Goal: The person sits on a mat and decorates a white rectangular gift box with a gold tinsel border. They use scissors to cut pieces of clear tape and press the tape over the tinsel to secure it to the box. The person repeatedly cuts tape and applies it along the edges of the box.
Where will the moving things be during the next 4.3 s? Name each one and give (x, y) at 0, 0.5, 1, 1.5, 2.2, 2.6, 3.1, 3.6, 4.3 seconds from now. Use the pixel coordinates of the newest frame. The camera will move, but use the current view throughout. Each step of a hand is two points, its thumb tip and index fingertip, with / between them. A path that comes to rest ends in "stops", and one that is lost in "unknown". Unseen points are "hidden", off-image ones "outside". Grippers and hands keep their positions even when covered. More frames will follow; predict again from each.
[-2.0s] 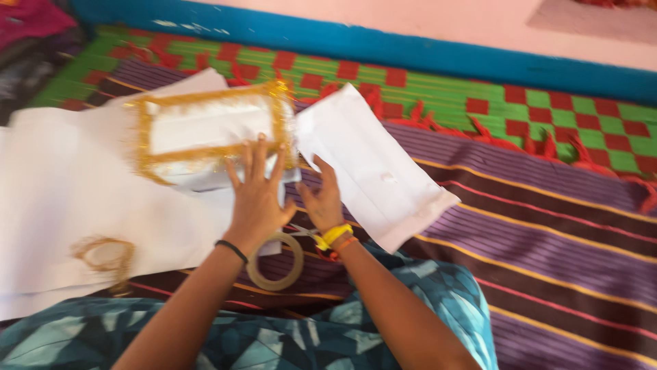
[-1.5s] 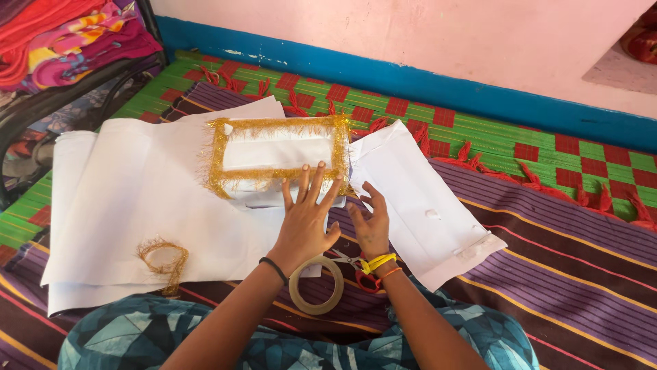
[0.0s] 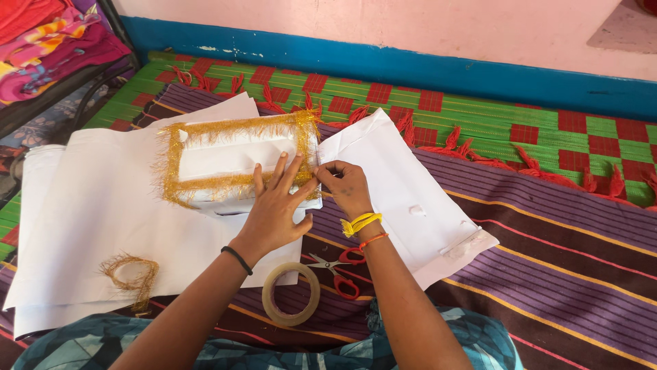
left hand: (309, 219)/(317, 182) (307, 220)/(317, 181) (307, 218)/(320, 182) (307, 212)/(321, 184) (306, 196)/(315, 186) (306, 196)/(317, 184) (305, 197)/(313, 190) (301, 197)/(318, 191) (300, 203)/(309, 178)

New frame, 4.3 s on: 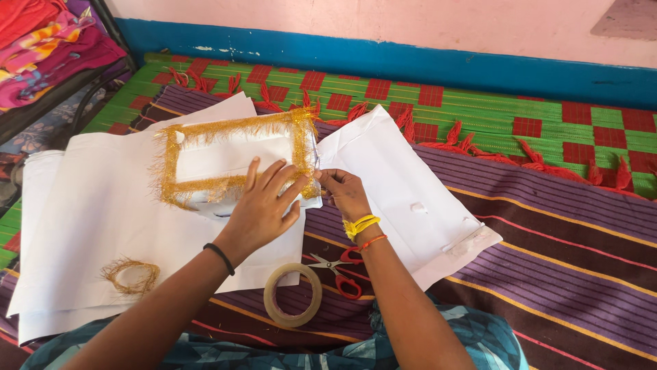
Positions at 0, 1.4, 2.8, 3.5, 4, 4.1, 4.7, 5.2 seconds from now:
right hand: (317, 174)/(317, 180) (329, 176)/(323, 175) (322, 180)/(316, 182) (317, 179)/(321, 180) (320, 186)/(315, 179) (320, 198)/(315, 182) (338, 188)/(343, 172) (349, 181)/(345, 178)

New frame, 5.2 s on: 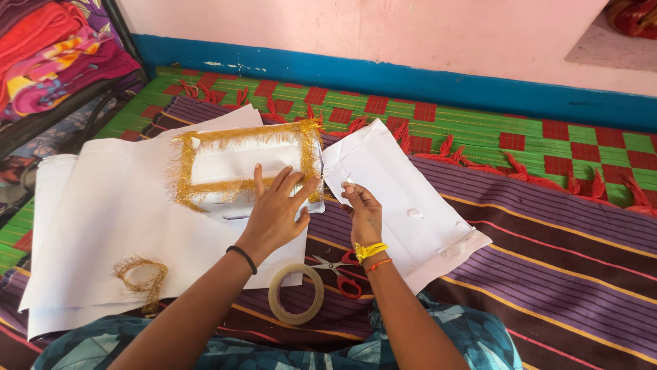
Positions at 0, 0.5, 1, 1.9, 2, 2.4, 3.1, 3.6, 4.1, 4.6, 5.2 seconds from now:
left hand: (304, 211)/(315, 180) (313, 210)/(320, 185) (314, 179)/(318, 162) (312, 184)/(300, 146) (313, 186)/(304, 149) (315, 186)/(311, 159) (315, 178)/(300, 153) (316, 184)/(301, 154) stops
right hand: (350, 188)/(346, 186) (351, 186)/(344, 185) (333, 183)/(325, 188) (331, 181)/(327, 188) (326, 182)/(324, 190) (318, 183)/(317, 193) (318, 184)/(320, 196) (322, 188)/(319, 197) (320, 190)/(320, 196) (319, 190)/(329, 196) (323, 193)/(329, 191)

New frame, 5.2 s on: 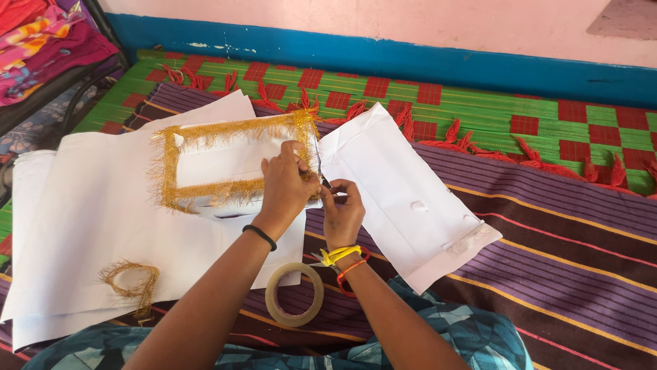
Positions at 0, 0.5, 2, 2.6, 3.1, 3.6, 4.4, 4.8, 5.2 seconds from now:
left hand: (316, 179)/(302, 147) (315, 176)/(303, 146) (313, 176)/(301, 146) (312, 177)/(300, 147) (302, 166)/(294, 146) (193, 210)/(192, 184) (196, 199)/(192, 186) (199, 197)/(199, 192) (199, 196)/(199, 192)
right hand: (322, 188)/(329, 186) (320, 197)/(316, 186) (326, 199)/(318, 181) (326, 203)/(318, 186) (333, 204)/(332, 186) (289, 215)/(276, 204) (213, 189)/(212, 178) (212, 195)/(205, 187) (212, 203)/(202, 189)

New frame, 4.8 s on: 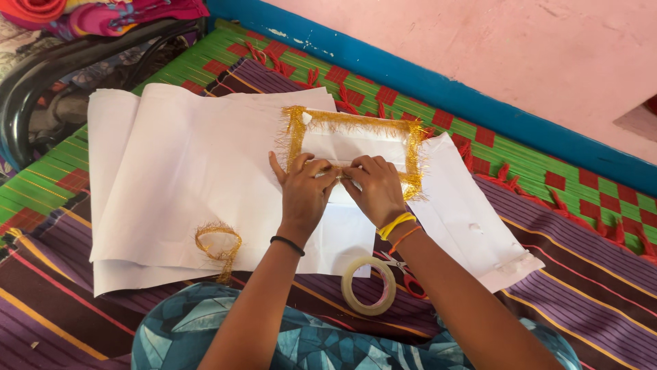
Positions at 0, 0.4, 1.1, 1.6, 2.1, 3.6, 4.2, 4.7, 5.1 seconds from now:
left hand: (336, 180)/(339, 175) (336, 179)/(338, 176) (337, 184)/(340, 167) (328, 194)/(340, 177) (325, 194)/(341, 173) (278, 169)/(273, 145) (292, 168)/(289, 172) (354, 216)/(344, 217) (358, 268)/(349, 252)
right hand: (345, 182)/(344, 173) (345, 188)/(346, 174) (381, 191)/(380, 172) (371, 194)/(352, 177) (374, 194)/(353, 172) (362, 187)/(343, 168) (342, 198)/(320, 169) (411, 249)/(415, 240) (381, 286)/(396, 278)

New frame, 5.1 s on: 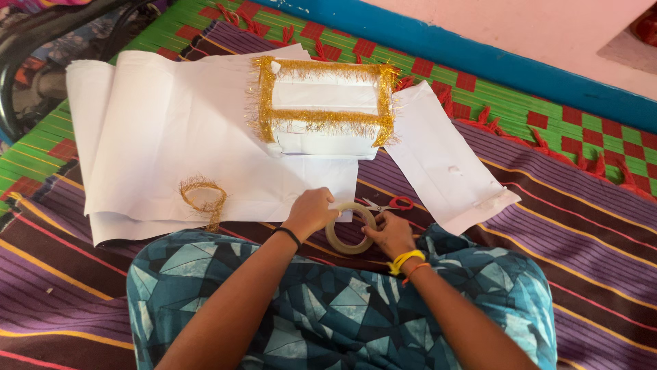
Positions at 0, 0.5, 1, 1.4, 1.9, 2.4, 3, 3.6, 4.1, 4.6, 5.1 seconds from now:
roll of clear tape: (351, 228) (371, 199) (377, 189) (376, 185) (382, 179) (384, 185) (338, 178) (317, 177) (316, 180) stops
left hand: (339, 214)/(330, 201) (351, 212)/(351, 195) (355, 203)/(357, 183) (364, 200)/(364, 180) (361, 191)/(356, 168) (378, 189)/(366, 181) (322, 172)/(318, 173) (296, 171)/(291, 162) (287, 157)/(282, 161) (295, 158)/(289, 162) (295, 156)/(289, 162)
right hand: (363, 229)/(377, 222) (384, 197)/(401, 181) (386, 195)/(395, 182) (382, 194)/(399, 174) (388, 191)/(400, 179) (380, 197)/(393, 183) (333, 187)/(345, 173) (318, 185)/(329, 174) (320, 187)/(331, 174) (395, 215)/(400, 205) (394, 223)/(401, 213)

